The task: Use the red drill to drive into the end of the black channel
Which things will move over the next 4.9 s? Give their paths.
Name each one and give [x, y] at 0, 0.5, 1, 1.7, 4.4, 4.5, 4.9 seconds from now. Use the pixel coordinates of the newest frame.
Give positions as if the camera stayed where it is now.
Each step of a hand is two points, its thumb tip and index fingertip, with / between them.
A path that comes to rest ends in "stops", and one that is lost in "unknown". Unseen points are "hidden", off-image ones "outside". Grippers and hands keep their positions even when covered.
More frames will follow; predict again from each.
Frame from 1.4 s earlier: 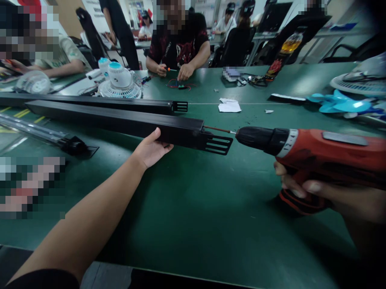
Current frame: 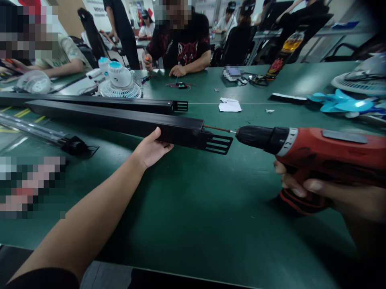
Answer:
right hand: [310, 185]/[283, 168] [309, 184]/[283, 167] [307, 185]/[284, 168] [308, 185]/[282, 167] [303, 189]/[280, 161] unknown

